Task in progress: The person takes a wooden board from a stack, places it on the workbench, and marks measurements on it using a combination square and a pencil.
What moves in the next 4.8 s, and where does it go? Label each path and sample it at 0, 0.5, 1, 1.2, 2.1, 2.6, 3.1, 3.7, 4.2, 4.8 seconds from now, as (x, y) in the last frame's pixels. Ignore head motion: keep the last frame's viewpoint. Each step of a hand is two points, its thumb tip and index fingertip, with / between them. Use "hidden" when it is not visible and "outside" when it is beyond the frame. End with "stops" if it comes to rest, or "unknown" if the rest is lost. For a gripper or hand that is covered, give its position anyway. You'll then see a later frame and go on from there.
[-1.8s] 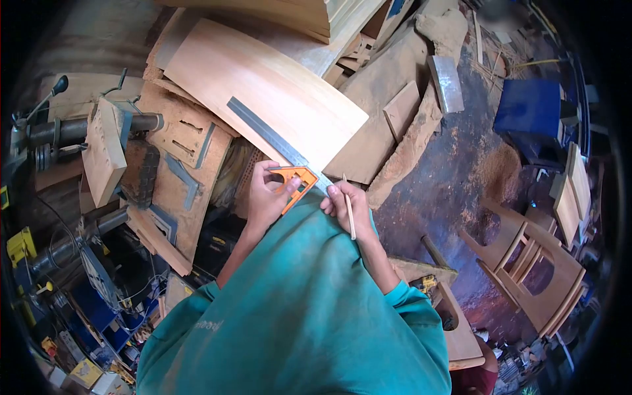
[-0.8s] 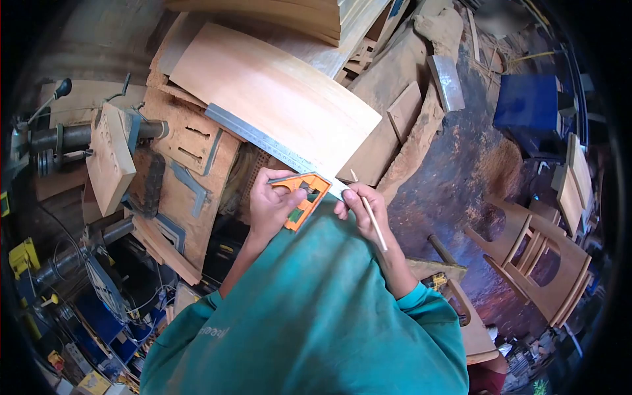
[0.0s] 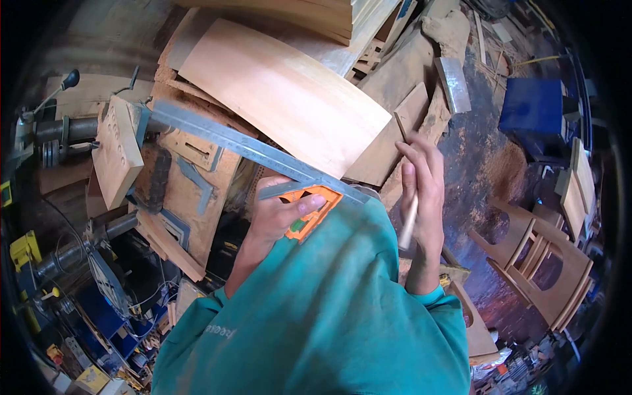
orange combination square with steel blade: (314, 184) (299, 178) (291, 174) (283, 177) (286, 219) (267, 207) (248, 159) (246, 119) (236, 124) (308, 175)
light wooden pencil: (412, 193) (377, 187) (354, 188) (343, 195) (346, 251) (331, 237) (347, 222) (364, 204) (377, 204) (360, 203)
left hand: (318, 197)/(321, 181) (304, 191)/(305, 173) (298, 192)/(288, 181) (287, 191)/(281, 181) (285, 234)/(280, 216) (252, 222)/(263, 186) (238, 168)/(244, 161) (237, 123)/(241, 123) (230, 129)/(233, 127) (301, 186)/(307, 171)
right hand: (408, 159)/(405, 145) (341, 186)/(339, 195) (333, 184)/(333, 195) (320, 190)/(321, 201) (320, 245)/(316, 244) (300, 229)/(301, 230) (358, 173)/(344, 175) (351, 185)/(332, 190) (365, 185)/(346, 191) (322, 195)/(324, 184)

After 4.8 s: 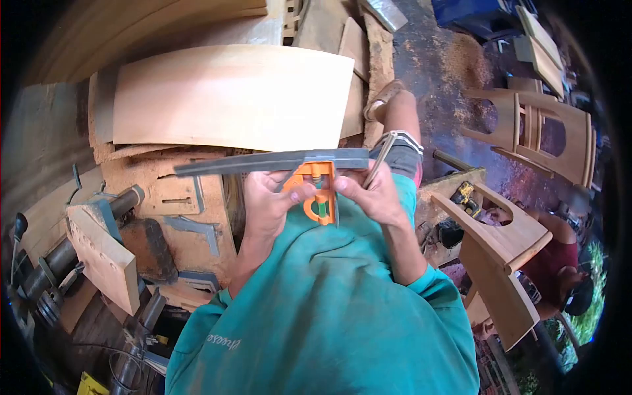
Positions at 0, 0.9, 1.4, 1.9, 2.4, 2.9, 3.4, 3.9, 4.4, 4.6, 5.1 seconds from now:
orange combination square with steel blade: (306, 166) (324, 180) (330, 195) (331, 195) (340, 193) (339, 241) (343, 260) (339, 252) (325, 242) (327, 235) (352, 230)
light wooden pencil: (377, 165) (396, 177) (376, 198) (376, 180) (407, 183) (427, 223) (441, 235) (473, 225) (483, 224) (481, 214) (378, 212)
left hand: (306, 181)/(302, 161) (341, 196)/(329, 173) (334, 209)/(332, 172) (341, 215)/(334, 185) (310, 220)/(309, 193) (265, 276)/(352, 221) (322, 301)/(374, 233) (316, 297)/(366, 227) (301, 290)/(351, 218) (306, 284)/(353, 214) (359, 255)/(376, 206)
right hand: (334, 179)/(328, 165) (363, 179)/(361, 193) (362, 211)/(365, 208) (355, 205)/(364, 208) (373, 201)/(377, 202) (383, 249)/(383, 242) (403, 260)/(388, 245) (433, 253)/(415, 232) (448, 245)/(435, 226) (451, 233)/(440, 220) (408, 218)/(389, 204)

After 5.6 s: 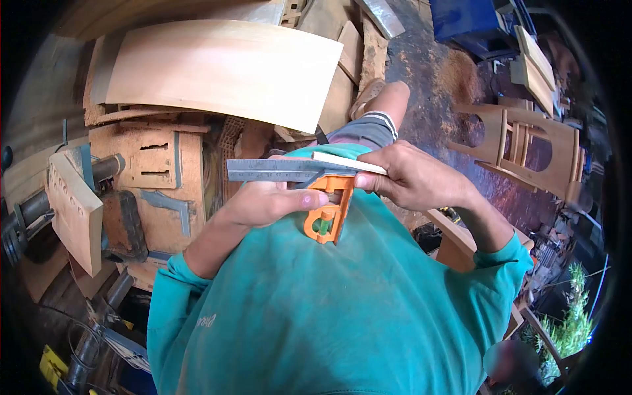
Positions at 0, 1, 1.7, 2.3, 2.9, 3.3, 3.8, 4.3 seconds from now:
orange combination square with steel blade: (326, 179) (345, 185) (346, 184) (345, 183) (340, 187) (327, 186) stops
light wooden pencil: (354, 164) (380, 176) (399, 156) (363, 159) (352, 163) (343, 175) (347, 167) (339, 173)
left hand: (326, 198)/(343, 165) (337, 203)/(350, 171) (336, 200)/(352, 177) (334, 170)/(356, 174) (347, 192)/(351, 178) (338, 198)/(337, 184) (333, 188)/(333, 179) (335, 192)/(337, 181)
right hand: (355, 183)/(366, 179) (380, 193)/(395, 193) (398, 181)/(394, 195) (367, 182)/(370, 198) (362, 184)/(379, 204) (344, 193)/(350, 203) (343, 178)/(358, 206) (333, 183)/(364, 207)

